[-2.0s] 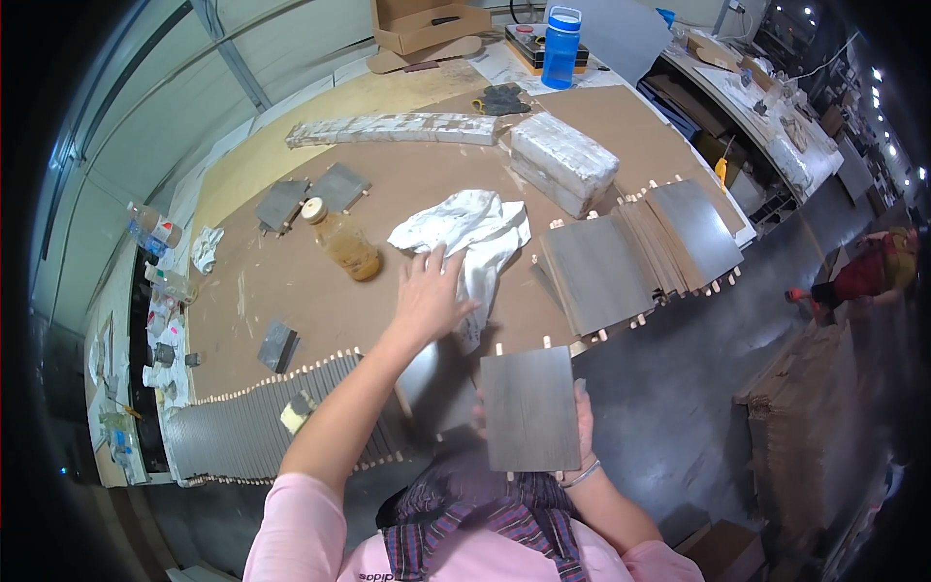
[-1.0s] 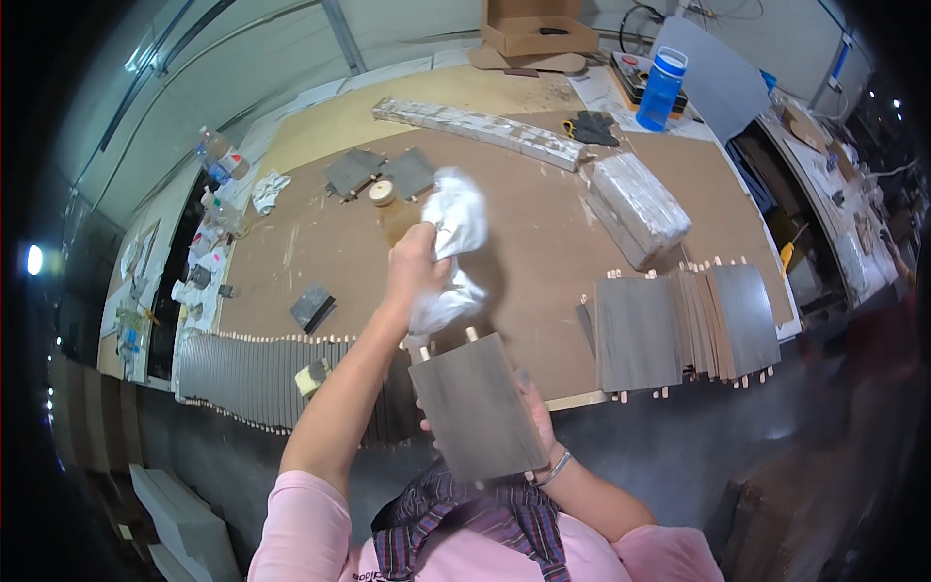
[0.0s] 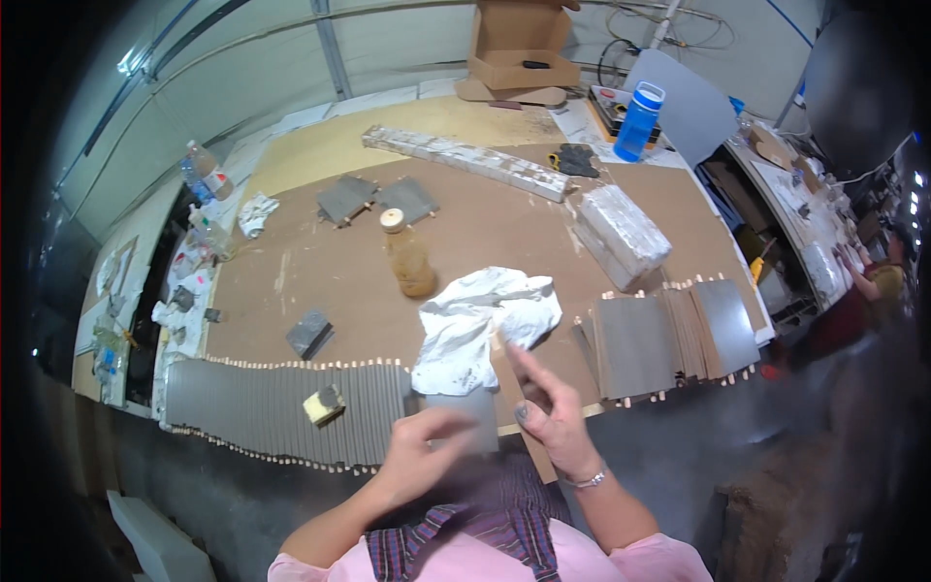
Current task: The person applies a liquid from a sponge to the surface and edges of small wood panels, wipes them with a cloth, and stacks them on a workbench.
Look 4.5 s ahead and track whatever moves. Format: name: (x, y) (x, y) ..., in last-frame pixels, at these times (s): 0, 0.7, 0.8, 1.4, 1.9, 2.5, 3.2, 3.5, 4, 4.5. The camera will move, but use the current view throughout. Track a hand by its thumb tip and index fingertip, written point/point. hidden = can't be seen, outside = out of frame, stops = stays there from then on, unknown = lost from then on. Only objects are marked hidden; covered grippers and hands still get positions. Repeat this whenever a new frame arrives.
white cloth: (483, 320) (483, 320) (492, 310) (538, 349) (454, 298) (438, 317) (438, 317) (438, 317) (453, 292) (558, 352)
grey wood panel with dowels: (524, 407) (587, 376) (582, 379) (604, 375) (621, 370) (636, 319) (640, 345) stops
grey wood panel with dowels: (470, 412) (470, 412) (470, 412) (470, 412) (470, 412) (470, 412) (446, 404) (457, 405) (503, 404) (527, 422)
left hand: (466, 435)/(470, 420) (488, 389)/(489, 371) (497, 367)/(496, 340) (527, 405)/(530, 384) (480, 372)/(485, 335) (453, 485)/(458, 447) (409, 420)/(408, 391) (420, 444)/(422, 420) (474, 338)/(471, 294) (534, 408)/(559, 379)
right hand: (519, 402)/(517, 349) (605, 355)/(573, 334) (609, 362)/(562, 353) (547, 389)/(531, 371) (637, 334)/(651, 297) (584, 369)/(594, 333) (446, 430)/(458, 376) (459, 435)/(479, 377) (569, 393)/(499, 370) (589, 386)/(553, 367)

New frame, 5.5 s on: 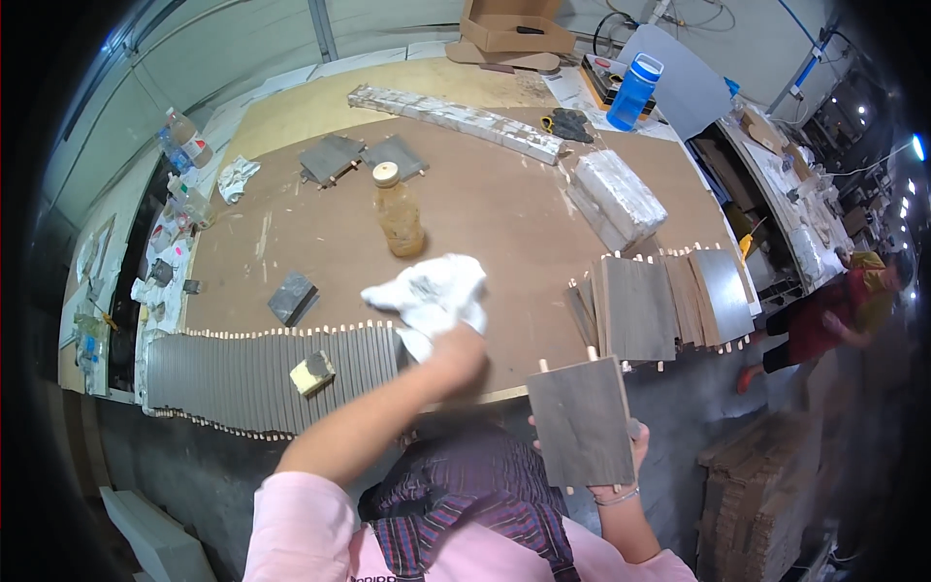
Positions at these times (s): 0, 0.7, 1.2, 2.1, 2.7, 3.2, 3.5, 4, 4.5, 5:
white cloth: (433, 298) (525, 290) (454, 267) (433, 278) stops
grey wood panel with dowels: (582, 423) (571, 388) (530, 375) (484, 410) (462, 394) (469, 391) (475, 393) (472, 399) (467, 403) (467, 405)
yellow sponge: (311, 372) (311, 372) (311, 372) (311, 372) (361, 366) (412, 356) (421, 374) (423, 379) (418, 377) (406, 375)
left hand: (476, 357)/(471, 350) (502, 317)/(518, 284) (449, 286)/(451, 245) (400, 372)/(394, 342) (363, 388)/(343, 353) (416, 377)/(396, 382) (427, 391)/(408, 379) (422, 394)/(410, 372) (416, 399)/(406, 377) (410, 395)/(400, 374)
right hand: (636, 416)/(571, 384) (616, 376)/(565, 346) (591, 356)/(506, 329) (551, 387)/(477, 361) (523, 362)/(459, 348) (536, 359)/(476, 347) (546, 363)/(485, 351) (545, 368)/(484, 356) stops

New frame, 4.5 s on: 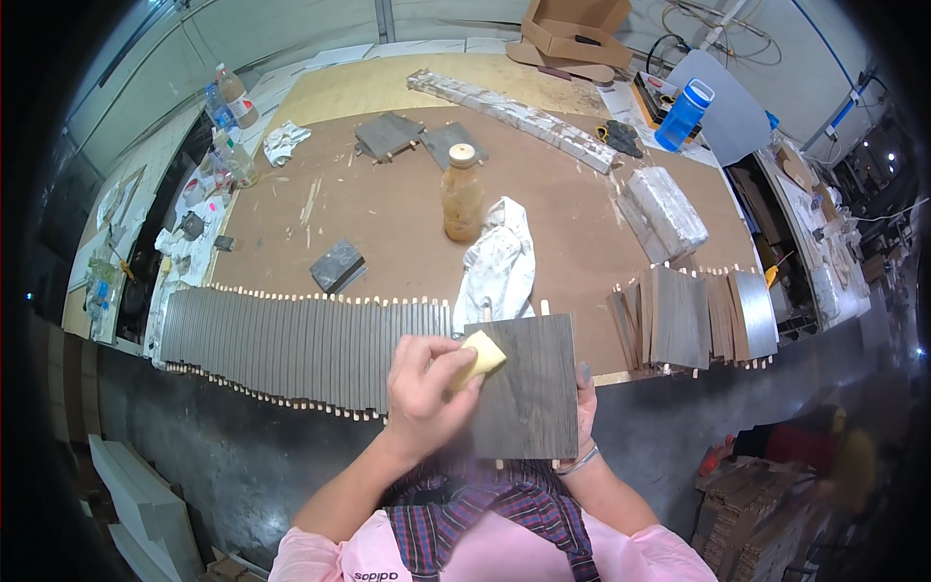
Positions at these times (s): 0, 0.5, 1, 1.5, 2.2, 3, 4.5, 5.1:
grey wood panel with dowels: (522, 387) (525, 388) (523, 390) (531, 384) (525, 389) (523, 386) (514, 381) (526, 354)
yellow sponge: (479, 356) (469, 353) (484, 366) (460, 348) (492, 368) (488, 359) (461, 362) (453, 330)
left hand: (471, 379)/(469, 355) (467, 374)/(465, 351) (476, 384)/(477, 361) (458, 372)/(454, 341) (483, 386)/(500, 353) (475, 370)/(493, 345) (447, 374)/(450, 342) (435, 335)/(446, 315)
right hand: (588, 362)/(532, 343) (588, 361)/(533, 343) (584, 362)/(532, 346) (590, 358)/(539, 338) (591, 365)/(535, 347) (586, 362)/(530, 345) (541, 370)/(527, 332) (567, 354)/(546, 324)

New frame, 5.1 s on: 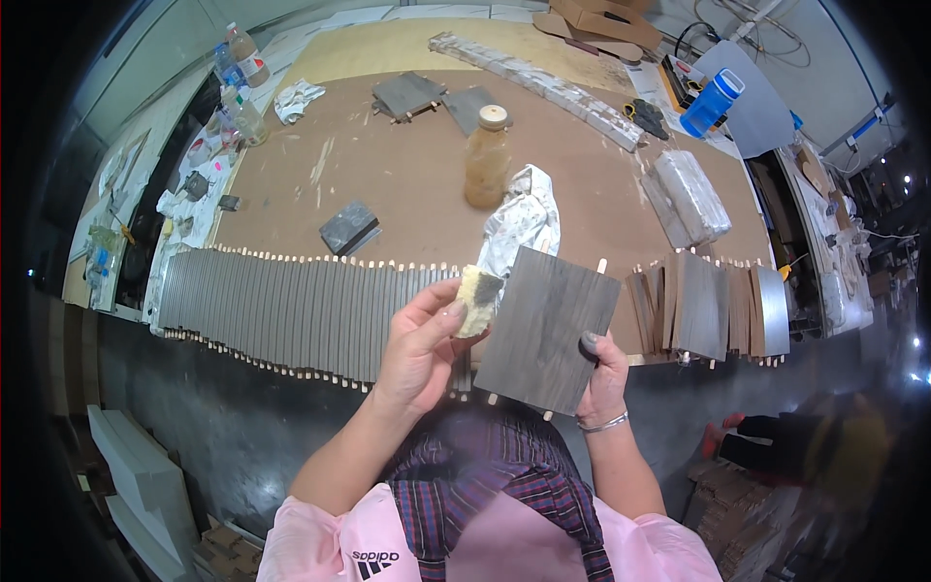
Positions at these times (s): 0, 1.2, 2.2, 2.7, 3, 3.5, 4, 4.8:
grey wood panel with dowels: (547, 330) (561, 327) (571, 358) (564, 359) (597, 358) (596, 358) (573, 338) (527, 413)
yellow sponge: (476, 301) (458, 347) (565, 307) (513, 259) (520, 299) (554, 294) (542, 324) (513, 389)
left hand: (458, 306)/(469, 285) (448, 365)/(474, 348) (567, 334)/(571, 301) (510, 277)/(513, 244) (512, 315)/(525, 293) (530, 342)/(538, 294) (530, 363)/(544, 316) (492, 436)/(521, 397)
right hand: (590, 333)/(570, 300) (632, 294)/(557, 265) (584, 390)/(579, 310) (587, 378)/(566, 323) (644, 358)/(595, 325) (636, 363)/(623, 344) (591, 348)/(600, 344) (550, 408)/(511, 401)

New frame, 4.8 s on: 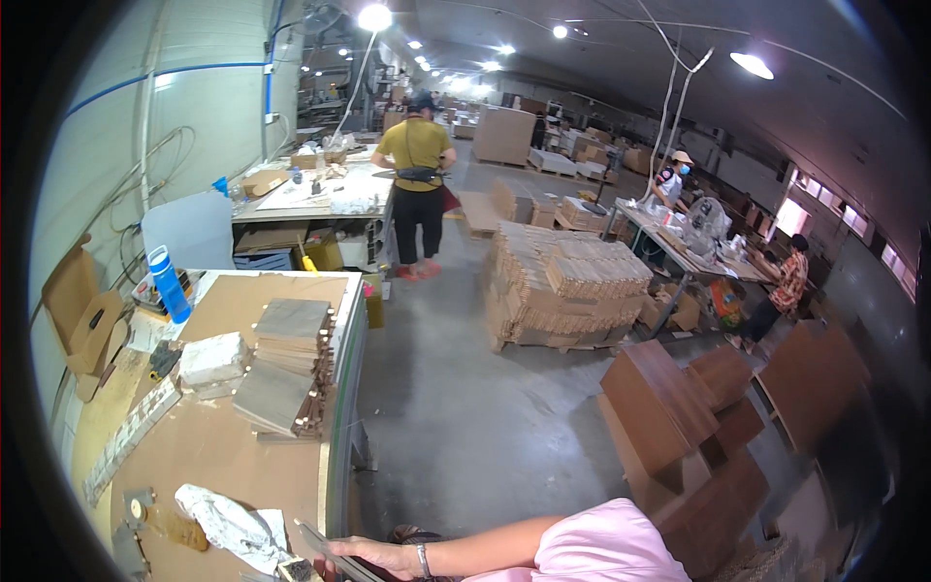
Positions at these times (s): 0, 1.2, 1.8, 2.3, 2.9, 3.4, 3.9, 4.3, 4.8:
grey wood panel with dowels: (335, 557) (298, 578) (285, 569) (318, 578) (309, 557) (344, 570) (338, 577) (329, 569) (322, 568)
yellow sponge: (297, 570) outside outside outside outside (275, 565) (236, 561) (236, 575) (238, 581)
left hand: outside/(308, 565) outside outside outside/(248, 581) outside (299, 575)/(272, 560) (262, 571)/(235, 555) (259, 581)/(231, 567) outside/(230, 572)
right hand: (325, 543)/(329, 566) outside/(269, 564) outside/(270, 561) outside/(276, 563) (274, 502)/(257, 546) (294, 528)/(281, 561) (300, 540)/(292, 577) (298, 536)/(289, 574) (289, 529)/(282, 569)

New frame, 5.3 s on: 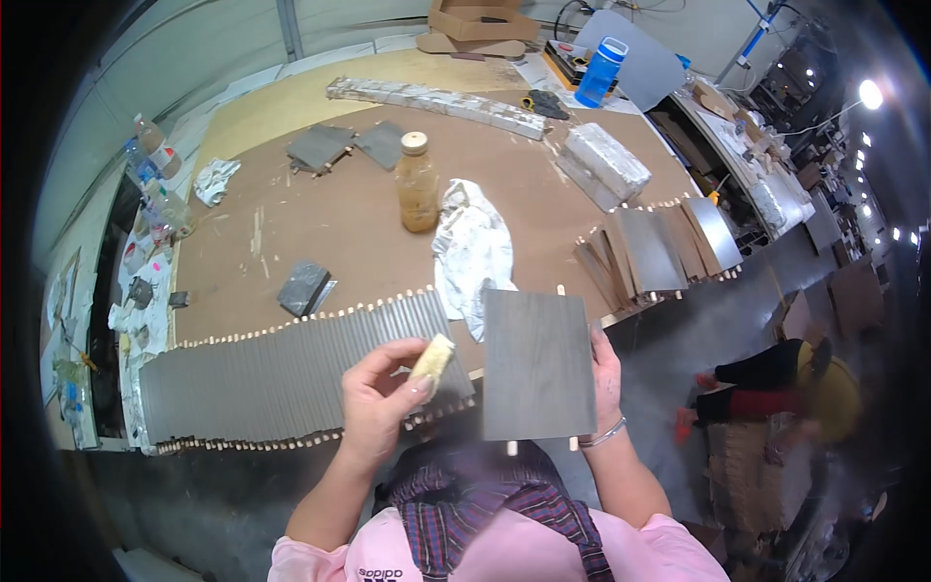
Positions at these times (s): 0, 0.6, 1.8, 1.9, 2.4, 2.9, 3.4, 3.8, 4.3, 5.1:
white cloth: (473, 250) (473, 250) (473, 250) (473, 250) (473, 250) (473, 250) (473, 250) (473, 250) (481, 243) (490, 243)
grey wood panel with dowels: (538, 365) (516, 392) (570, 334) (582, 324) (610, 228) (649, 247) stops
yellow sponge: (431, 365) (450, 351) (381, 351) stops
left hand: (430, 381)/(425, 346) (445, 378)/(452, 342) (519, 354)/(519, 353) (541, 340)/(545, 347) (562, 243)/(565, 262) (610, 259)/(600, 272) (610, 291)/(606, 286) (605, 312)/(602, 313) (513, 274)/(500, 247) (380, 332)/(360, 303)
right hand: (589, 328)/(548, 314) (545, 370)/(517, 341) (584, 307)/(566, 296) (593, 302)/(576, 296) (641, 335)/(641, 336) (630, 312)/(613, 315) (629, 313)/(619, 314) (600, 376)/(595, 384) (619, 396)/(616, 390) (524, 369)/(514, 357)

